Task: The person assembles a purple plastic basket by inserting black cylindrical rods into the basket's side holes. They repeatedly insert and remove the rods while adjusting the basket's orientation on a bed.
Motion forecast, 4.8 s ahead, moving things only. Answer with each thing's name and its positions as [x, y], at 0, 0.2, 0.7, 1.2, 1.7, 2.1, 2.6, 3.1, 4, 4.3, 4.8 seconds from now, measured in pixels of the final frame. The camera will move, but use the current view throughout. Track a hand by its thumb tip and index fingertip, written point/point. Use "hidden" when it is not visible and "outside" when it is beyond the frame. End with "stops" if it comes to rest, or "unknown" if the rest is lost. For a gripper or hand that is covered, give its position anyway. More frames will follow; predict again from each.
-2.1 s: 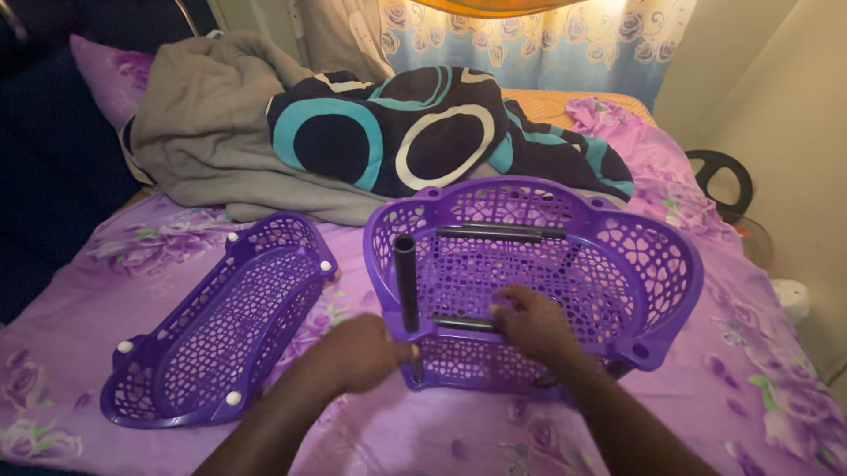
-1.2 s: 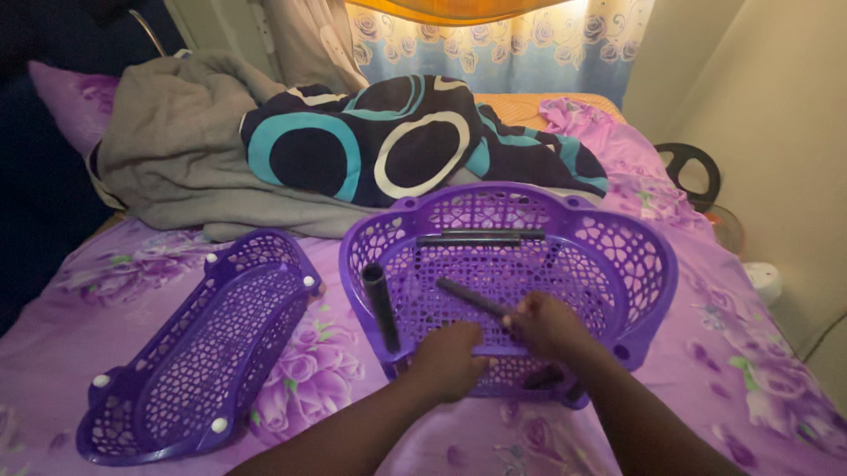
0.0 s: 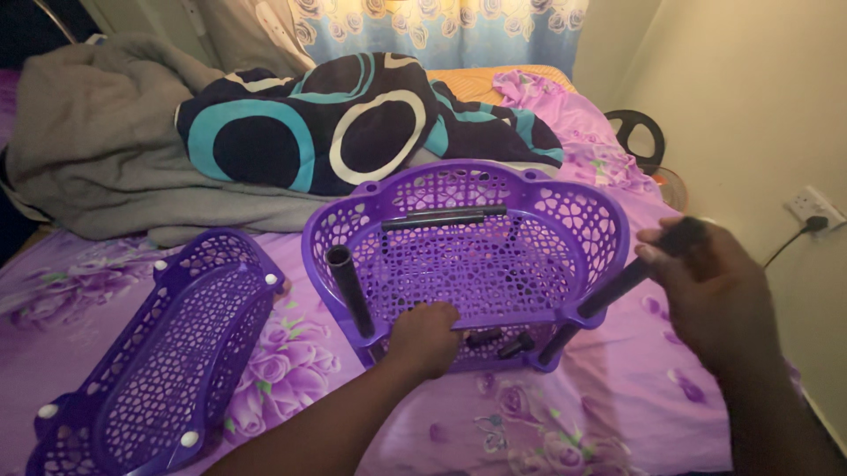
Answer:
black cylindrical rod: [635, 271] [628, 271] [625, 280] [621, 279] [622, 266] [622, 277] [622, 266] [619, 259] [619, 262] [613, 261] [622, 268]
right hand: [647, 254]/[662, 230] [623, 261]/[631, 243] [612, 260]/[633, 257] [614, 230]/[610, 258] [604, 240]/[606, 262] [621, 218]/[613, 247] [598, 240]/[607, 258] [602, 216]/[598, 246] [621, 204]/[614, 236] [599, 221]/[608, 247] [627, 206]/[615, 238]

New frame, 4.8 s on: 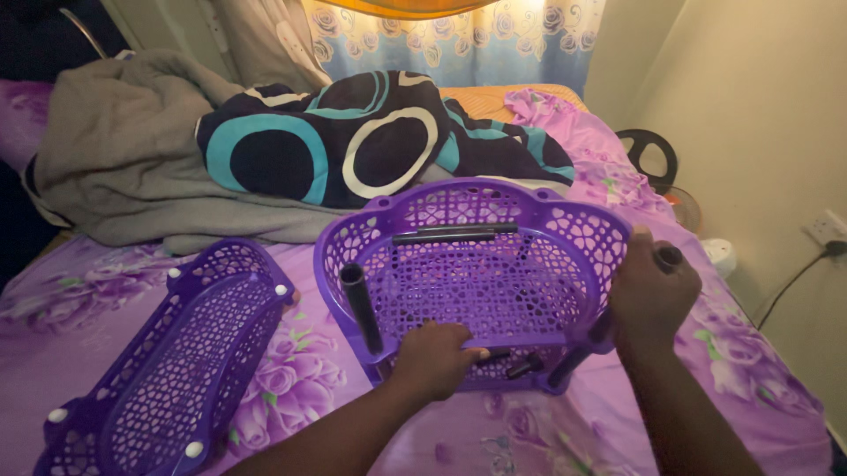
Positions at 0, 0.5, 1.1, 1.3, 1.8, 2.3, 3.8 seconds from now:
purple two-tier plastic basket: [472, 278] [473, 278] [474, 278] [473, 277] [477, 276] [493, 280] [492, 284]
black cylindrical rod: [445, 238] [445, 238] [445, 238] [445, 238] [445, 238] [445, 238] [483, 203]
left hand: [486, 354]/[461, 352] [484, 354]/[462, 351] [487, 356]/[461, 352] [487, 352]/[462, 351] [490, 354]/[465, 349] [482, 358]/[474, 350] [393, 264]/[389, 251]
right hand: [640, 232]/[628, 263] [617, 260]/[608, 269] [637, 234]/[627, 266] [627, 233]/[631, 256] [555, 210]/[596, 179] [459, 248]/[473, 207] [486, 243]/[472, 243]

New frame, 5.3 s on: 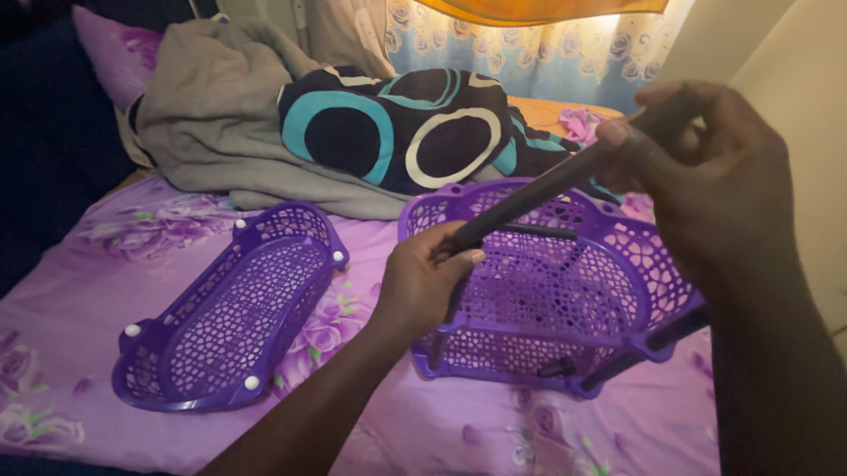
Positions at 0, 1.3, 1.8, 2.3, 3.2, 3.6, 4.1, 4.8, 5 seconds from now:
black cylindrical rod: [569, 173] [473, 180] [502, 180] [485, 171] [487, 162] [742, 144] outside outside outside
left hand: [481, 258]/[479, 232] [514, 279]/[475, 299] [495, 258]/[484, 281] [503, 265]/[482, 274] [485, 262]/[462, 231] [502, 370]/[491, 358] [756, 293]/[722, 247] [765, 287]/[754, 257] [774, 292]/[760, 260]
right hand: [615, 136]/[643, 110] [437, 157]/[425, 117] [499, 134]/[499, 132] [449, 147]/[473, 117] [452, 197]/[465, 161] [642, 181]/[654, 174] outside [828, 218]/[829, 194] [812, 224]/[815, 210]

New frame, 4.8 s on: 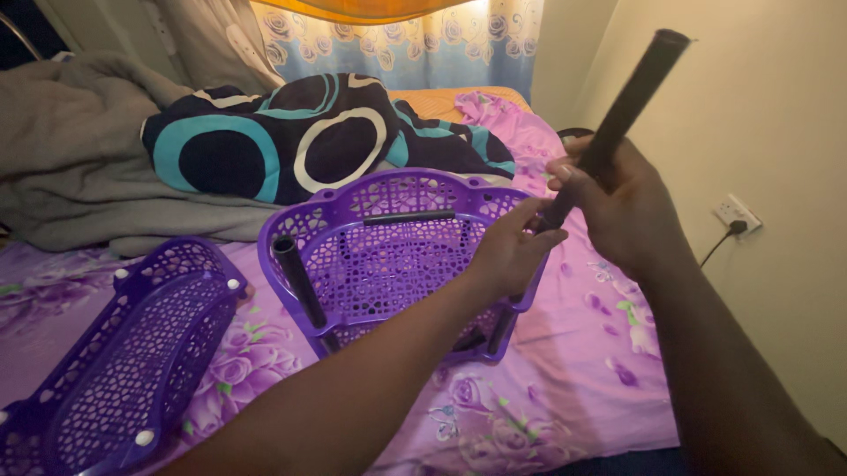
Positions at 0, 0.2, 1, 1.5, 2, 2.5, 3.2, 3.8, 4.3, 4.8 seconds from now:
purple two-tier plastic basket: [402, 262] [402, 262] [402, 262] [402, 262] [402, 262] [402, 262] [402, 262] [402, 262] [421, 282] [408, 322]
black cylindrical rod: [535, 258] [535, 258] [535, 258] [535, 258] [535, 258] [535, 258] [535, 258] [535, 258] [555, 215] [488, 180]
black cylindrical rod: [613, 130] [604, 133] [614, 131] [619, 138] [618, 138] [620, 137] [499, 309] [433, 325] [494, 312] [516, 292]
left hand: [563, 237]/[557, 212] [568, 240]/[560, 213] [564, 237]/[562, 223] [569, 239]/[565, 227] [572, 240]/[570, 224] [570, 242]/[567, 231] [421, 243]/[413, 233] [275, 162]/[289, 160] [297, 211]/[298, 208] [343, 314]/[327, 322]
right hand: [565, 171]/[568, 149] [559, 178]/[565, 165] [563, 197]/[570, 162] [569, 199]/[569, 149] [566, 206]/[574, 144] [567, 199]/[605, 168] [455, 317]/[450, 314] [413, 307]/[407, 326] [460, 310]/[465, 312] [493, 311]/[485, 318]

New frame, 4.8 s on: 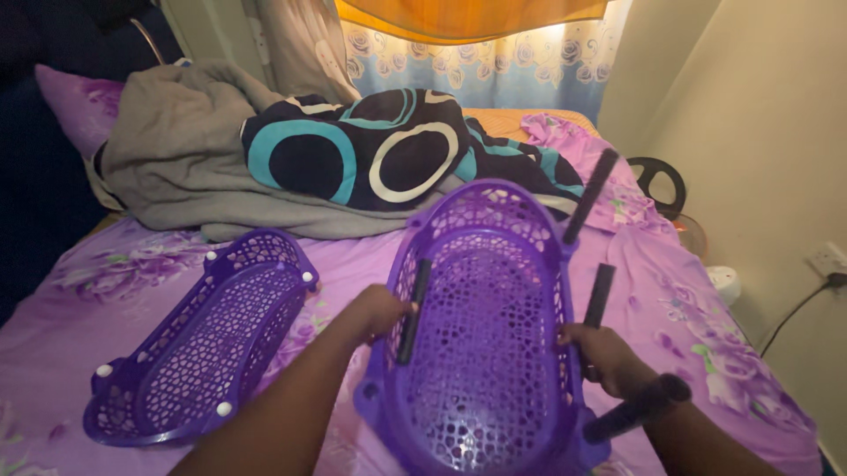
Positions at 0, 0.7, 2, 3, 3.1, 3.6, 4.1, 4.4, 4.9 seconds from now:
purple two-tier plastic basket: [482, 331] [478, 287] [463, 287] [469, 292] [468, 298] stops
black cylindrical rod: [590, 196] [508, 131] [440, 148] stops
black cylindrical rod: [594, 315] [777, 282] [526, 313] [506, 331] stops
left hand: [414, 314]/[396, 320] [410, 291]/[409, 283] [478, 359]/[478, 359] [472, 336]/[485, 351] stops
right hand: [568, 331]/[556, 338] [706, 283]/[702, 283] [498, 348]/[498, 324] [487, 365]/[497, 344] [485, 350]/[495, 319] [493, 342]/[496, 323] [499, 352]/[489, 326] stops

